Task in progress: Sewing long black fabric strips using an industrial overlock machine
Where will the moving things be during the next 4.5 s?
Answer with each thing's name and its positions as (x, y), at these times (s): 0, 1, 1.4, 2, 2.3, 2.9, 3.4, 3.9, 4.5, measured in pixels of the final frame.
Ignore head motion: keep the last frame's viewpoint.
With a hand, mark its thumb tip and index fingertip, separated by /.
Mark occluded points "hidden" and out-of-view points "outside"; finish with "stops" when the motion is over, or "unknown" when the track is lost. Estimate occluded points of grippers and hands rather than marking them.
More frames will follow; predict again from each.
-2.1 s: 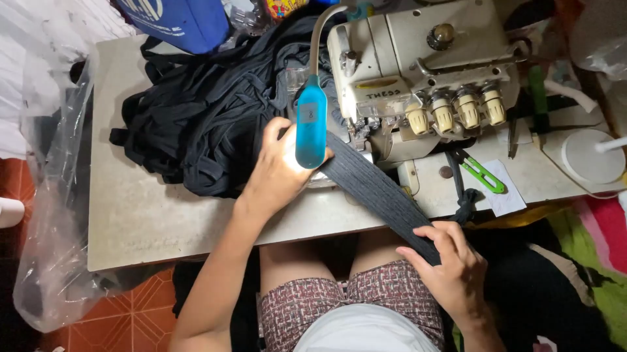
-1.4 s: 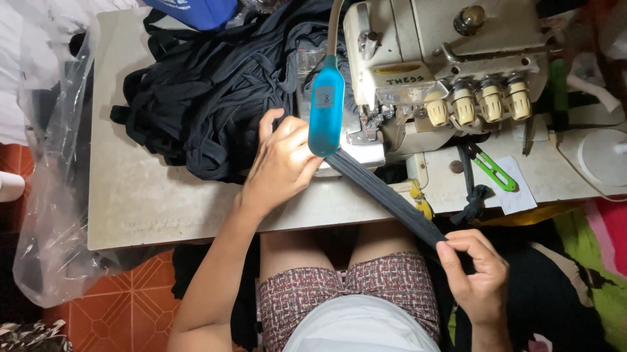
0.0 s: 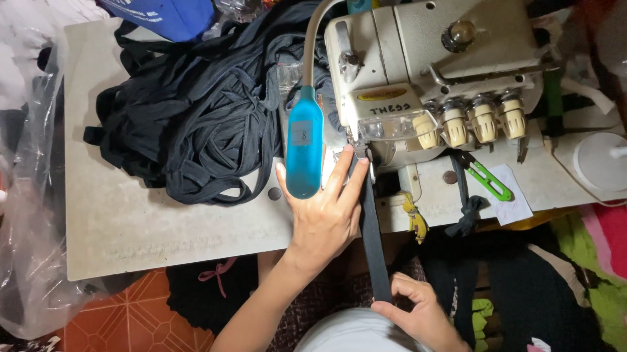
long black fabric strip: (372, 233) (367, 224) (367, 210) (367, 214) (365, 217) (365, 225) (371, 222) (369, 231) (365, 217)
left hand: (356, 198)/(365, 160) (344, 226)/(367, 190) (346, 229)/(369, 191) (346, 237)/(363, 199) (352, 301)/(356, 283) (365, 316)/(367, 311) (354, 309)/(351, 290) (337, 201)/(361, 186) (342, 210)/(367, 193)
right hand: (372, 305)/(381, 307) (370, 265)/(360, 271) (371, 236)/(361, 246) (365, 259)/(378, 239) (368, 304)/(366, 293) (369, 320)/(375, 333) (383, 329)/(372, 323) (376, 312)/(375, 325) (368, 270)/(363, 272)

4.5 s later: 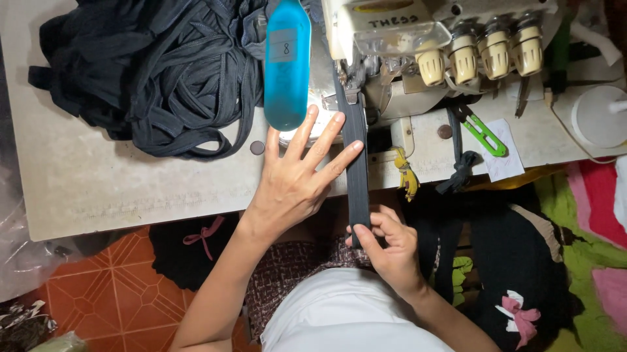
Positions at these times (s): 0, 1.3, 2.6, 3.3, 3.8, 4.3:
long black fabric strip: (357, 171) (355, 158) (358, 166) (347, 122) (341, 91) (321, 68)
left hand: (331, 162)/(360, 142) (343, 212)/(344, 195) (327, 148)/(352, 133) (322, 152)/(346, 130) (353, 139)/(368, 94) (290, 33)/(289, 5)
right hand: (357, 227)/(352, 229) (347, 216)/(355, 198) (358, 216)/(358, 218) (352, 137)/(353, 153) (381, 112)/(380, 147) (427, 240)/(431, 244)

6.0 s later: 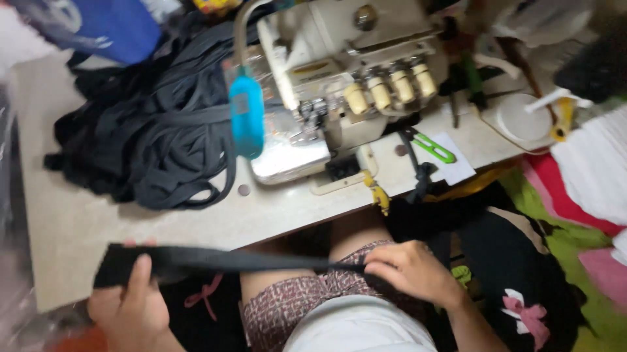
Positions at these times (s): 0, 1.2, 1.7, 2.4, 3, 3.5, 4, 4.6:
long black fabric strip: (240, 261) (341, 189) (346, 199) (329, 208) (340, 219) (332, 209) (326, 201) (320, 176)
left hand: (144, 260)/(132, 249) (280, 155)/(265, 152) (264, 173)/(264, 169) (256, 153)/(262, 163) (328, 175)/(316, 139) (305, 180)/(305, 146) (300, 193)/(313, 159) (300, 196)/(310, 161)
right hand: (365, 269)/(364, 267) (389, 245)/(389, 228) (422, 236)/(422, 235) (389, 262)/(391, 250) (363, 274)/(370, 278) (356, 285)/(349, 298) (338, 249)/(334, 265) (327, 200)/(323, 203)

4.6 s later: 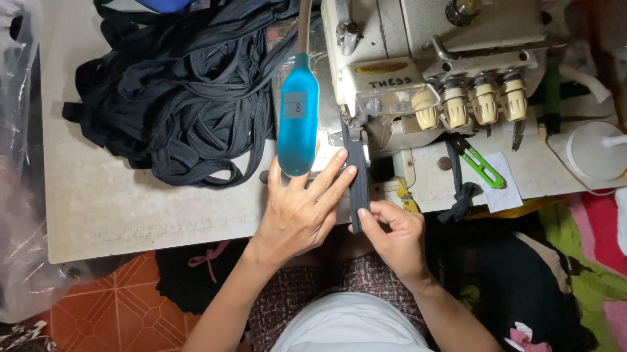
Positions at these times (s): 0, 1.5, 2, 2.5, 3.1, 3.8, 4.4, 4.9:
long black fabric strip: (359, 184) (358, 217) (358, 223) (360, 232) (364, 234) (364, 210) (356, 189) (356, 180)
left hand: (333, 202)/(352, 167) (356, 308)/(360, 293) (357, 317)/(362, 311) (350, 307)/(349, 284) (328, 194)/(357, 175) (327, 212)/(356, 177) (334, 208)/(355, 174) (335, 193)/(353, 160)
right hand: (361, 211)/(355, 213) (352, 321)/(364, 330) (354, 336)/(368, 342) (357, 347)/outside (366, 330)/(380, 338) (364, 270)/(370, 281) (350, 212)/(358, 215) (350, 192)/(357, 178)

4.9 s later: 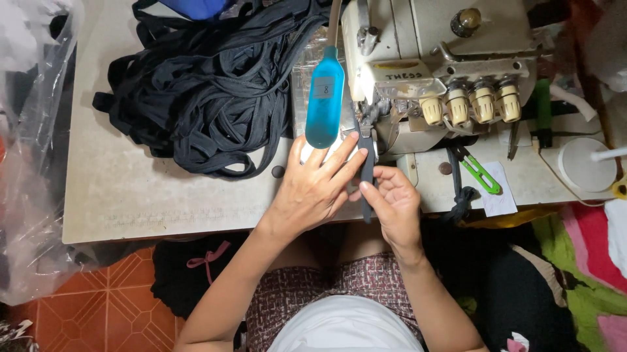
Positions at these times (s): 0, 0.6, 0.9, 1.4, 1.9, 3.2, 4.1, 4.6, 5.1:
long black fabric strip: (366, 171) (365, 175) (366, 178) (369, 176) (370, 177) (366, 127) (307, 38) stops
long black fabric strip: hidden hidden hidden hidden hidden hidden hidden (388, 318) (344, 228)
left hand: (348, 179)/(366, 149) (352, 199)/(361, 178) (373, 233)/(355, 208) (370, 226)/(371, 223) (342, 178)/(364, 160) (357, 168)/(373, 140) (104, 67)/(66, 33) (389, 294)/(402, 292) (256, 225)/(250, 225)
right hand: (359, 184)/(366, 172) (375, 211)/(372, 202) (363, 220)/(365, 195) (374, 219)/(362, 209) (367, 211)/(360, 216) (404, 205)/(402, 232) (446, 310)/(454, 318) (394, 323)/(389, 306) (440, 231)/(441, 215)

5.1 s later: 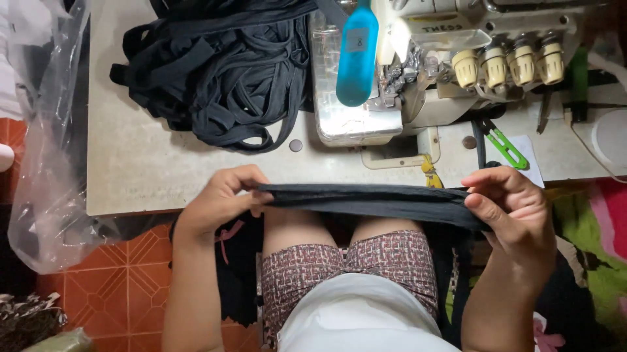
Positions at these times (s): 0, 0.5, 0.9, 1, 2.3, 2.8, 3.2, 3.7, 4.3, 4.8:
long black fabric strip: (364, 199) (341, 196) (400, 195) (384, 190) (411, 184) (387, 191) (390, 201) (391, 184) (389, 175) (392, 161)
left hand: (275, 196)/(269, 197) (305, 152)/(321, 143) (399, 194)/(411, 183) (395, 171)/(406, 164) (344, 123)/(345, 116) (347, 109)/(355, 108) (398, 150)/(398, 112) (384, 153)/(386, 116) (375, 161)/(388, 128) (376, 162)/(391, 130)
right hand: (466, 202)/(467, 185) (368, 246)/(364, 230) (384, 216)/(392, 151) (382, 202)/(381, 170) (475, 243)/(477, 247) (419, 255)/(423, 244) (391, 262)/(398, 258) (389, 264)/(406, 273) (387, 237)/(393, 240) (382, 200)/(392, 178)

